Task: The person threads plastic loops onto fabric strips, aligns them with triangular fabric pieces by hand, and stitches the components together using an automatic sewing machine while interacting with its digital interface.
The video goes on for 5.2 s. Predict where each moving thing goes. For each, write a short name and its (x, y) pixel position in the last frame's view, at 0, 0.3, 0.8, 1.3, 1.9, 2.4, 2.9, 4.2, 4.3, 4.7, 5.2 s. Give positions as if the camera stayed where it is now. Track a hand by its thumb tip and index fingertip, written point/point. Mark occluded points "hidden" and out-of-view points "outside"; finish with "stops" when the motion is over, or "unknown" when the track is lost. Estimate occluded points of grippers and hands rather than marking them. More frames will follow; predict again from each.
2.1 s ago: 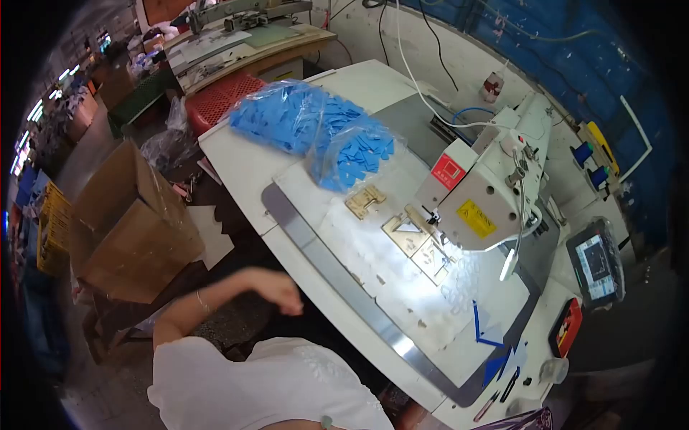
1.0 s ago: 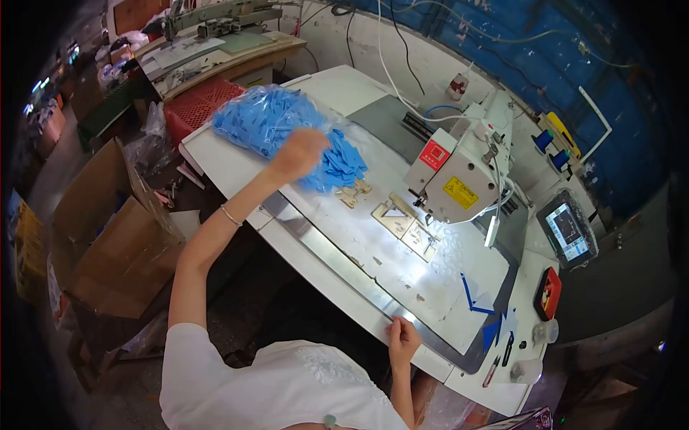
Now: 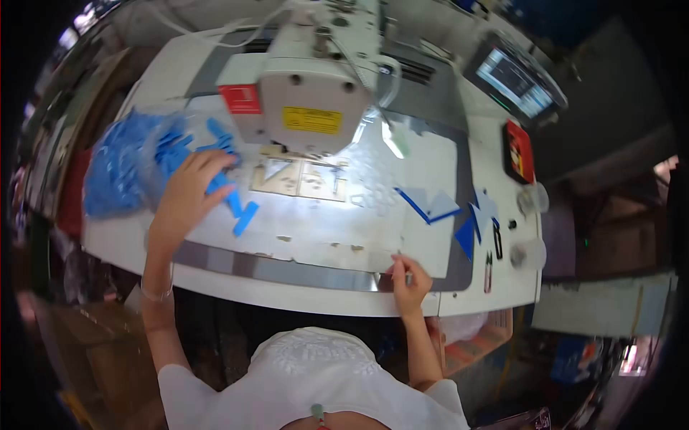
light blue fabric strip: (245, 218) (245, 218) (245, 218) (285, 218) (328, 217) (329, 212) (332, 208) (356, 216) (370, 207) (371, 203) (324, 165)
clear plastic loop: hidden hidden (390, 191) (354, 213) (337, 219) (338, 213) (326, 207) (345, 217) (363, 205) (364, 200) hidden
blue triangular fabric piece with gray back: (413, 201) (413, 201) (413, 201) (413, 201) (413, 201) (413, 201) (413, 201) (355, 220) (365, 213) (366, 214) (318, 171)
left hand: (233, 200)/(233, 165) outside (262, 242)/(250, 234) (287, 224)/(283, 216) (328, 222)/(329, 221) (333, 221)/(338, 209) (330, 210)/(335, 198) (345, 226)/(339, 221) (338, 209)/(334, 203) (317, 167)/(318, 166) (316, 213)/(319, 192)
right hand: (396, 262)/(393, 257) (423, 232)/(422, 225) (391, 188)/(399, 192) (359, 211)/(355, 208) (340, 212)/(334, 214) (339, 212)/(345, 209) (336, 214)/(334, 209) (370, 217)/(364, 219) (378, 211)/(373, 213) (380, 203)/(374, 205) (330, 166)/(330, 165)

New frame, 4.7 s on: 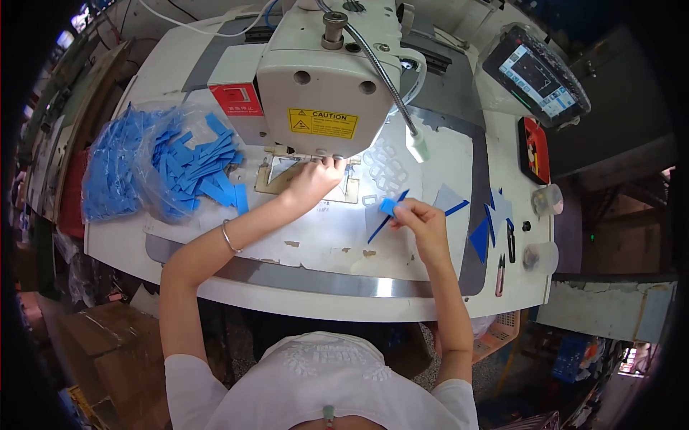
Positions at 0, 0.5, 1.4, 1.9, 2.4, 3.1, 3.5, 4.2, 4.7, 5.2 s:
light blue fabric strip: (388, 206) (336, 163) (342, 168) (342, 169) (349, 169) (342, 167) (347, 168) (348, 168) (336, 166) (331, 165)
blue triangular fabric piece with gray back: (382, 218) (330, 169) (339, 175) (341, 177) (343, 178) (336, 174) (341, 172) (342, 172) (329, 169) (326, 167)
left hand: (328, 164)/(330, 163) (328, 215)/(332, 193) (326, 196)/(340, 182) (326, 190)/(343, 170) (323, 189)/(343, 171) (307, 186)/(326, 167) (313, 189)/(334, 168) (309, 188)/(337, 170) (298, 187)/(322, 167) (296, 184)/(318, 164)
right hand: (397, 208)/(391, 209) (344, 164)/(343, 163) (348, 171)/(360, 174) (349, 169)/(358, 168) (357, 178)/(360, 159) (360, 189)/(341, 171) (349, 206)/(341, 182) (355, 207)/(346, 182) (341, 200)/(333, 177) (336, 192)/(329, 172)

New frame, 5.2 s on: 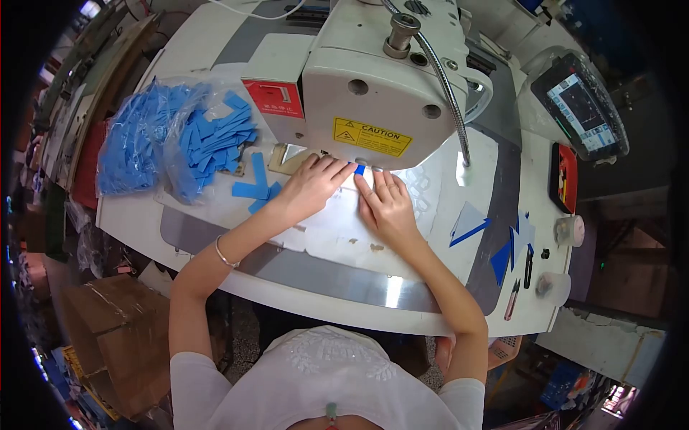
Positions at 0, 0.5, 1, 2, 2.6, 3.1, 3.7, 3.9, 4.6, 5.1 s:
light blue fabric strip: (364, 168) (375, 196) (387, 227) (387, 227) (387, 227) (387, 227) (387, 227) (391, 212) (395, 228) (370, 222)
clear plastic loop: hidden hidden (391, 227) (391, 227) (391, 227) (391, 227) (391, 227) (396, 213) (400, 230) (376, 224)
blue triangular fabric piece with gray back: (358, 170) (360, 169) (372, 230) (372, 230) (372, 230) (372, 230) (372, 230) (379, 217) (380, 226) (354, 221)
light blue fabric strip: (265, 199) (265, 199) (270, 199) (263, 214) (266, 206) (275, 217) (299, 201) (308, 196) stops
left hand: (325, 183)/(350, 165) (325, 173)/(350, 160) (276, 208)/(274, 187) (273, 219)/(269, 204) (271, 220)/(280, 206) (272, 222)/(270, 213) (331, 225)/(336, 204) (372, 224)/(371, 204) (382, 231)/(383, 225) (354, 223)/(357, 220)
right hand: (366, 197)/(361, 176) (386, 184)/(389, 167) (410, 177)/(415, 175) (389, 159)/(393, 145) (443, 177)/(446, 176) (537, 133)/(543, 134) (467, 192)/(468, 190) (428, 214)/(430, 211) (389, 257)/(392, 253) (397, 248)/(398, 244)

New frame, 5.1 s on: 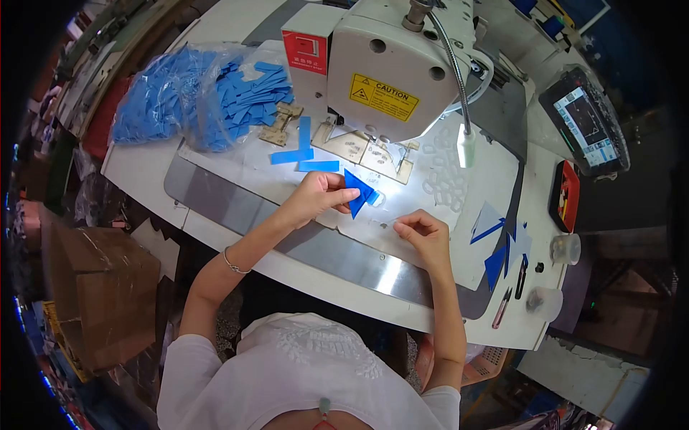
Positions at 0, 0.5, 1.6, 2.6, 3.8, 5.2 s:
light blue fabric strip: (372, 197) (359, 176) (383, 234) (382, 234) (382, 234) hidden
clear plastic loop: (378, 200) (364, 173) (387, 237) stops
blue triangular fabric piece with gray back: (357, 193) (344, 180) (370, 228) (370, 228) (370, 228) (366, 240)
light blue fabric strip: (319, 166) (319, 166) (319, 166) (319, 166) (330, 181) hidden
left hand: (357, 193)/(361, 193) (330, 191)/(339, 190) (363, 226)/(367, 198) (294, 151)/(299, 150) (350, 186)/(345, 183) (370, 273)/(371, 264)
right hand: (396, 227)/(397, 224) (408, 219)/(410, 216) (533, 129)/(536, 130) (558, 148)/(562, 150) (560, 164)/(564, 167) (562, 151)/(566, 153)

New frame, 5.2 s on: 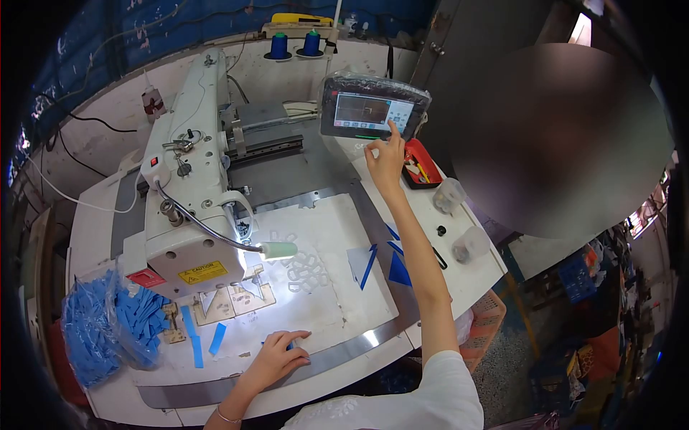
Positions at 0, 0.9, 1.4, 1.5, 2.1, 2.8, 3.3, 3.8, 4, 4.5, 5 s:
blue triangular fabric piece with gray back: (289, 346) (288, 350) (279, 343) (278, 346) (267, 334) stops
light blue fabric strip: hidden hidden hidden hidden (269, 332) (265, 321) (267, 318) (270, 311) (274, 307) (286, 340) (301, 363)
clear plastic loop: hidden hidden hidden hidden hidden hidden hidden hidden (319, 265) (292, 335) (301, 362)
left hand: (309, 365)/(304, 358) (303, 359)/(296, 352) (290, 342)/(285, 337) (288, 341)/(284, 336) (271, 335)/(273, 327) (266, 323)/(266, 317) (266, 321)/(265, 316) (267, 314)/(268, 309) (269, 310)/(269, 305) (279, 342)/(281, 338) (288, 364)/(293, 360)
right hand: (368, 150)/(371, 150) (377, 158)/(380, 158) (379, 158)/(381, 159) (378, 161)/(380, 161) (333, 162)/(334, 160) (342, 208)/(345, 206) (378, 161)/(381, 161) (369, 175)/(372, 174) (317, 257)/(316, 257) (293, 327)/(293, 329) (305, 356)/(304, 360)

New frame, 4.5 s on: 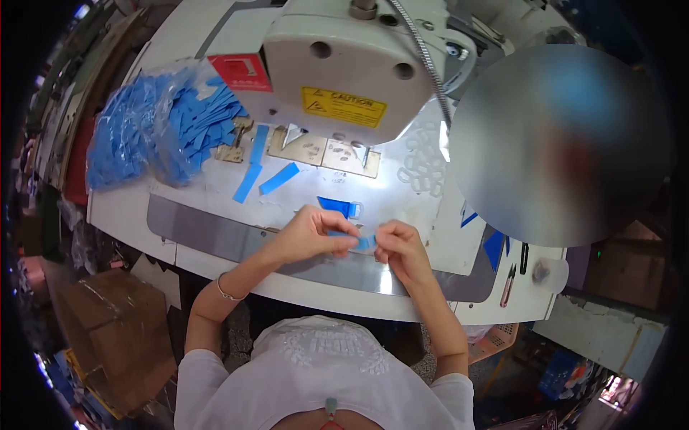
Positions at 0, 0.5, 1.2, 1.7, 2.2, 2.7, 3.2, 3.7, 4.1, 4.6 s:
light blue fabric strip: (358, 242) (355, 276) (353, 271) (356, 241) (372, 226) (370, 230) (370, 230) (373, 214) (377, 224) (383, 218)
clear plastic loop: (371, 243) (360, 279) (348, 270) (365, 251) (381, 232) (380, 240) (381, 238) (380, 219) (386, 228) (394, 222)
left hand: (353, 243)/(357, 238) (345, 272)/(351, 269) (340, 266)/(346, 263) (363, 252)/(378, 225) (378, 231)/(387, 204) (377, 235)/(381, 211) (376, 233)/(380, 218) (367, 216)/(364, 210) (371, 225)/(380, 211) (374, 225)/(386, 206)
right hand: (380, 234)/(377, 236) (369, 275)/(364, 278) (359, 266)/(356, 269) (365, 247)/(375, 249) (482, 180)/(497, 161) (569, 127)/(596, 124) (506, 160)/(515, 145) (376, 230)/(378, 219) (380, 230)/(377, 225) (385, 225)/(383, 226)

